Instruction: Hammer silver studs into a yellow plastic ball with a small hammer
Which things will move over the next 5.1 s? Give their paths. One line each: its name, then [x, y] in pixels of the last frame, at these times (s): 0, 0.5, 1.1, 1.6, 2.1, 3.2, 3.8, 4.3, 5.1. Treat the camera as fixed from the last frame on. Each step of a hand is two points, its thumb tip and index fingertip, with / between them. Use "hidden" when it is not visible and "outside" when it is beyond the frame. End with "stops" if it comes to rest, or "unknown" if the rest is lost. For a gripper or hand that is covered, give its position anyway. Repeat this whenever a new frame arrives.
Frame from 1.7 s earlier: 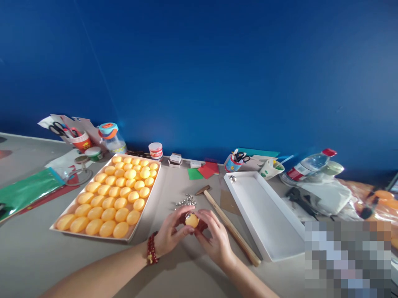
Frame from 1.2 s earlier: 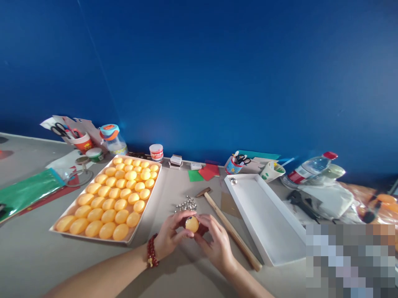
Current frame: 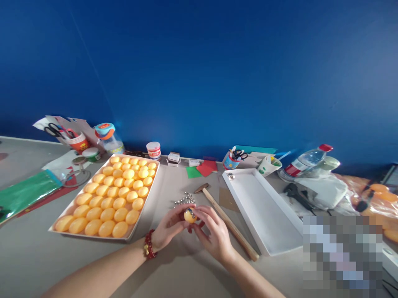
yellow plastic ball with a few studs: [190, 216] [187, 213] [180, 203] [177, 202] [177, 201] [178, 204] stops
small wooden-handled hammer: [226, 220] [226, 220] [231, 217] [219, 222] stops
left hand: [188, 221]/[194, 206] [188, 217]/[192, 205] [184, 207]/[183, 196] [181, 202]/[180, 194] [180, 202]/[181, 194] [182, 206]/[183, 194] [182, 206]/[182, 195] [183, 207]/[185, 195] [182, 210]/[185, 192]
right hand: [198, 224]/[192, 212] [197, 225]/[190, 214] [220, 201]/[220, 204] [207, 214]/[204, 210] stops

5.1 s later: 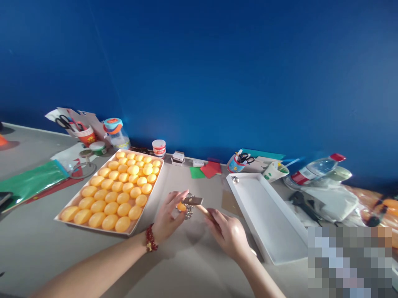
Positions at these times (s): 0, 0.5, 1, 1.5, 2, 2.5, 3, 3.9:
yellow plastic ball with a few studs: [182, 205] [181, 201] [181, 204] [186, 209] [188, 211] [194, 219] [194, 221] [196, 224]
small wooden-handled hammer: [220, 226] [225, 218] [232, 221] stops
left hand: [185, 209]/[189, 192] [184, 206]/[187, 192] [180, 201]/[187, 202] [185, 210]/[188, 204] [190, 217]/[190, 204] [194, 233]/[196, 207] [195, 229]/[197, 212] [194, 228]/[202, 217]
right hand: [209, 218]/[205, 213] [215, 210]/[212, 205] [223, 208]/[219, 198] [223, 209]/[218, 198] [199, 222]/[198, 204] [195, 227]/[195, 213] [198, 226]/[192, 216] [196, 225]/[190, 219]

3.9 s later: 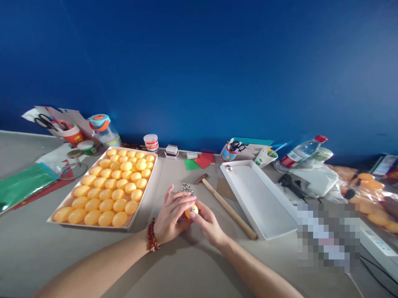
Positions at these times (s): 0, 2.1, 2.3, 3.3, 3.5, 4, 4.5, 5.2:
yellow plastic ball with a few studs: [192, 211] [178, 195] [176, 196] [175, 205] [175, 207] [176, 210] stops
ball fully covered in silver studs: [229, 168] [230, 166] [214, 178] [189, 201] [189, 202] [190, 205] stops
left hand: [190, 215]/[198, 205] [181, 200]/[183, 187] [180, 201]/[183, 191] [185, 202]/[189, 196] [184, 205]/[188, 198] [189, 211]/[190, 198] stops
right hand: [192, 212]/[186, 208] [230, 164]/[233, 168] [219, 176]/[215, 170] [190, 209]/[190, 195] [191, 211]/[191, 195] [195, 216]/[192, 195] [195, 212]/[191, 198] [192, 213]/[190, 194]

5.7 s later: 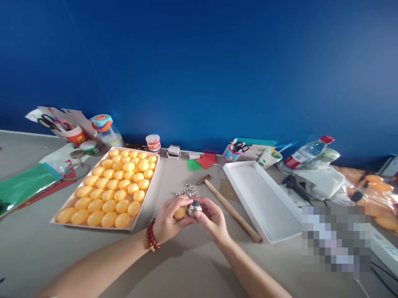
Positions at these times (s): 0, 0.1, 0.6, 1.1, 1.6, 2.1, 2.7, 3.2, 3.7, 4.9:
ball fully covered in silver studs: [194, 209] [193, 209] [195, 207] [195, 202] [195, 203] [194, 204] [195, 204] [194, 202] [194, 204] [233, 170]
left hand: [194, 219]/[193, 202] [194, 218]/[192, 201] [193, 214]/[195, 200] [190, 208]/[192, 196] [189, 205]/[194, 197] [190, 204]/[195, 202] [189, 200]/[195, 205] [188, 198]/[193, 205] [189, 200]/[192, 206] [183, 195]/[191, 202]
right hand: [195, 211]/[191, 200] [195, 211]/[191, 202] [198, 207]/[194, 203] [195, 210]/[197, 196] [193, 210]/[194, 195] [193, 212]/[193, 196] [193, 212]/[193, 196] [194, 210]/[195, 192] [194, 213]/[192, 197] [233, 170]/[234, 168]

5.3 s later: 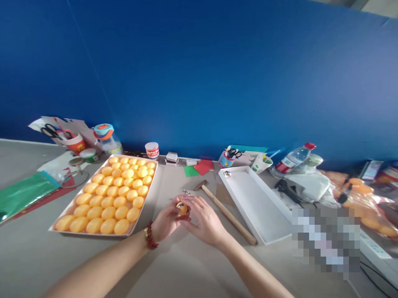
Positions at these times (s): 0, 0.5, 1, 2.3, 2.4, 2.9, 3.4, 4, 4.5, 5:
yellow plastic ball with a few studs: [182, 209] [188, 210] [189, 207] [190, 209] [190, 209] [178, 199] [181, 203] [185, 209] stops
left hand: [182, 209]/[187, 198] [181, 204]/[190, 197] [187, 210]/[188, 201] [187, 215]/[190, 202] [187, 213]/[190, 201] [179, 200]/[180, 195] [181, 205]/[183, 197] [187, 211]/[189, 201] [188, 212]/[190, 201] [187, 215]/[190, 201]
right hand: [183, 221]/[179, 202] [188, 217]/[189, 199] [191, 215]/[190, 200] [190, 217]/[192, 204] [191, 216]/[193, 203] [199, 205]/[199, 197] [192, 213]/[189, 203] [189, 217]/[187, 203] stops

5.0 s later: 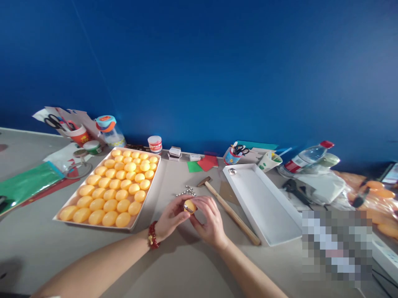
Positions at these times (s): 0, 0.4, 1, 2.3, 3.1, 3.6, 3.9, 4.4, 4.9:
yellow plastic ball with a few studs: [190, 206] [190, 206] [190, 207] [188, 206] [178, 197] [183, 200] [184, 200] [185, 199] [187, 200]
left hand: [189, 212]/[193, 197] [186, 206]/[191, 197] [185, 204]/[190, 197] [189, 210]/[191, 196] [177, 194]/[181, 192] [182, 200]/[185, 194] [182, 200]/[186, 192] [184, 202]/[187, 192] [188, 203]/[189, 192]
right hand: [193, 214]/[191, 202] [193, 213]/[192, 202] [191, 213]/[192, 201] [192, 215]/[189, 201] [197, 200]/[193, 200] [199, 201]/[196, 201] [199, 199]/[198, 199] [198, 199]/[197, 200] [200, 205]/[199, 206]

